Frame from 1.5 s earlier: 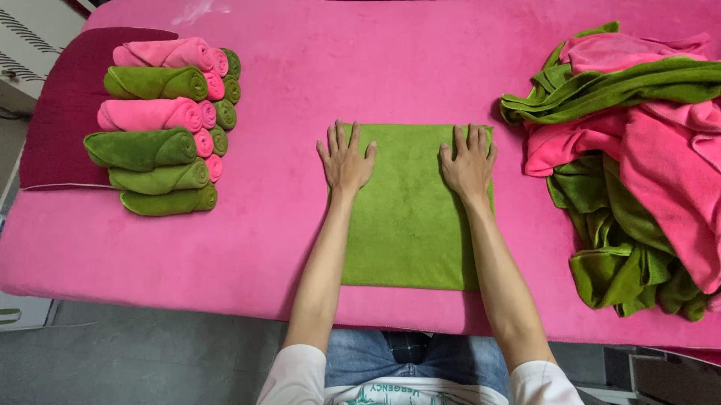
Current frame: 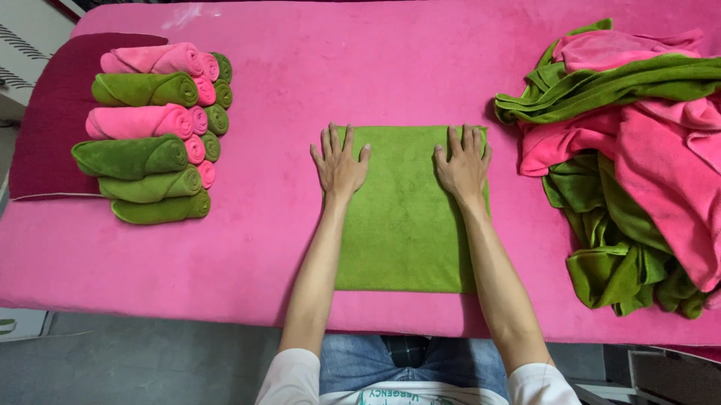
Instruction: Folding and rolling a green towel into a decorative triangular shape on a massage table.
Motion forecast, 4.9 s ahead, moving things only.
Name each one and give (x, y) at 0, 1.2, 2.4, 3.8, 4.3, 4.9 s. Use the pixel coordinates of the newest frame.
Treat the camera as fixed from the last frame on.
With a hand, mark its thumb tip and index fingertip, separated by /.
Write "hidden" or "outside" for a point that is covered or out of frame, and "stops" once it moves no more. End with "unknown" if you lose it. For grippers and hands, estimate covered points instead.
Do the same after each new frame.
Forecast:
left hand: (368, 146)/(349, 126) (343, 135)/(334, 130) (369, 147)/(369, 132) (378, 149)/(383, 143) (381, 151)/(384, 143) (379, 154)/(384, 149)
right hand: (438, 146)/(451, 126) (448, 137)/(459, 130) (364, 182)/(360, 179) (335, 236)/(323, 228) (344, 217)/(332, 214) (368, 186)/(357, 188)

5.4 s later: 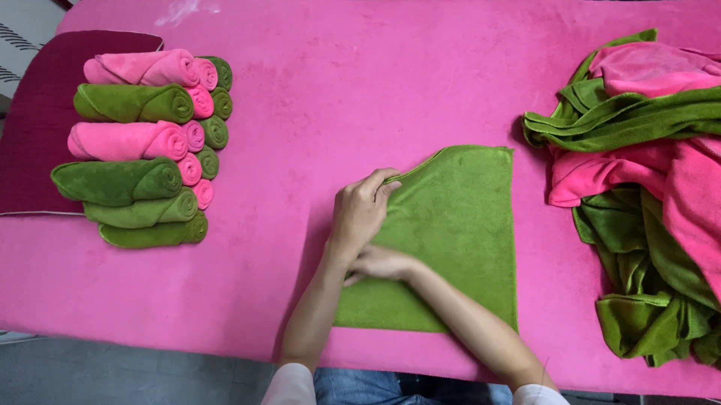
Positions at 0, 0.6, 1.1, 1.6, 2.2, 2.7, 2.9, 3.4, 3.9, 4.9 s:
left hand: (396, 186)/(401, 178) (394, 185)/(398, 178) (396, 185)/(400, 179) (395, 188)/(403, 180) (403, 192)/(408, 185) (421, 214)/(432, 204) (436, 245)/(450, 236) (394, 181)/(394, 169) (378, 162)/(378, 152) (402, 194)/(402, 184)
right hand: (336, 267)/(325, 258) (332, 251)/(322, 241) (373, 213)/(366, 218) (408, 189)/(399, 193) (448, 159)/(442, 158) (474, 148)/(474, 138) (476, 149)/(475, 137) (458, 165)/(448, 169) (326, 257)/(318, 260) (406, 182)/(397, 188)

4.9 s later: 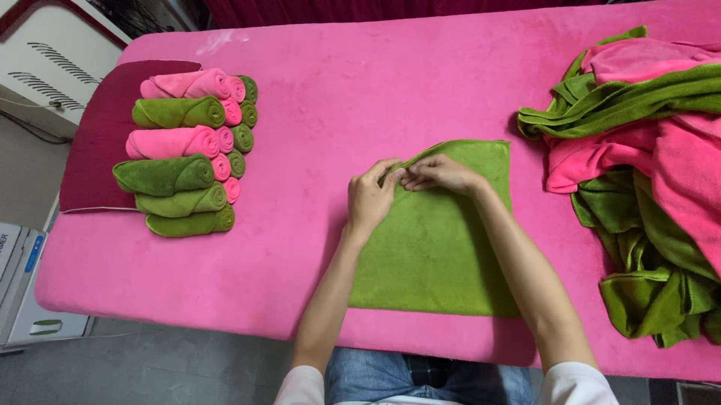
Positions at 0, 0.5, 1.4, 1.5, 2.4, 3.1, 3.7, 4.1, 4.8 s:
left hand: (402, 173)/(402, 164) (446, 216)/(454, 207) (446, 241)/(462, 232) (445, 241)/(462, 233) (457, 192)/(429, 165) (441, 162)/(436, 163) (427, 175)/(414, 191) (451, 152)/(441, 158) (439, 171)/(430, 160)
right hand: (409, 169)/(402, 176) (462, 136)/(456, 137) (468, 158)/(462, 148) (463, 154)/(460, 144) (457, 147)/(461, 136) (456, 151)/(461, 138) (454, 152)/(458, 138) (458, 151)/(462, 138) (458, 154)/(456, 140)

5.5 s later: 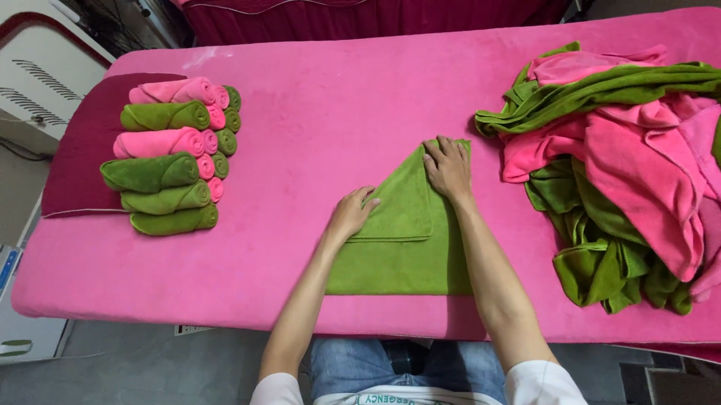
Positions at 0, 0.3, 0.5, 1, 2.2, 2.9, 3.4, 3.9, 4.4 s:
left hand: (379, 202)/(376, 189) (380, 203)/(375, 190) (372, 207)/(365, 195) (354, 217)/(347, 207) (405, 217)/(386, 191) (379, 200)/(371, 188) (368, 200)/(354, 206) (350, 217)/(348, 208) (384, 247)/(362, 210)
right hand: (424, 154)/(424, 142) (425, 154)/(424, 142) (424, 153)/(424, 141) (421, 153)/(422, 141) (422, 152)/(421, 140) (390, 176)/(385, 165) (382, 179)/(383, 174) (383, 184)/(385, 177) (381, 209)/(376, 194)

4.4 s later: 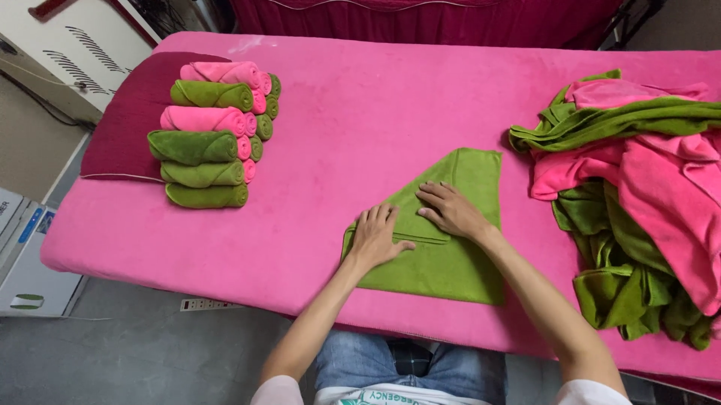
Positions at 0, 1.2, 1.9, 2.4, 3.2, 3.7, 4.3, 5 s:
left hand: (416, 248)/(397, 208) (347, 231)/(342, 220) (421, 216)/(407, 195) (422, 218)/(409, 195) (428, 224)/(409, 196) (438, 205)/(428, 180) (443, 209)/(428, 181) (356, 230)/(351, 214)
right hand: (418, 209)/(414, 194) (426, 172)/(432, 154) (430, 170)/(458, 149) (453, 159)/(462, 149) (439, 165)/(454, 148) (449, 162)/(453, 151) (446, 161)/(458, 145) (444, 163)/(458, 145)

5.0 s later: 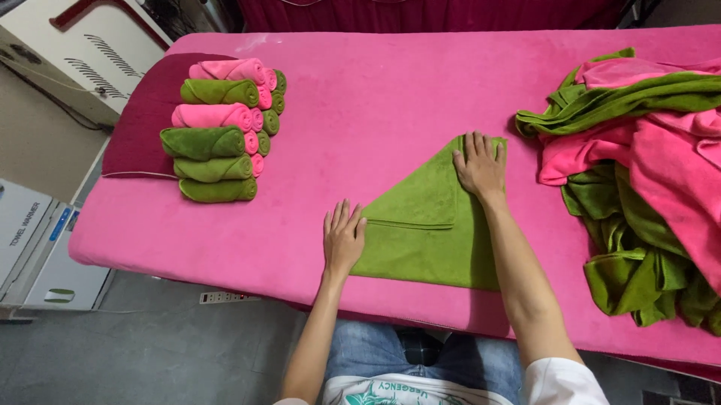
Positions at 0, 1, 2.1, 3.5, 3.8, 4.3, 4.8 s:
left hand: (366, 220)/(361, 205) (364, 212)/(358, 214) (366, 209)/(355, 213) (412, 198)/(397, 179) (416, 202)/(399, 184) (469, 219)/(468, 205) (469, 219)/(462, 217)
right hand: (453, 150)/(468, 132) (432, 152)/(444, 132) (417, 156)/(423, 132) (437, 144)/(455, 126) (474, 137)/(468, 135) stops

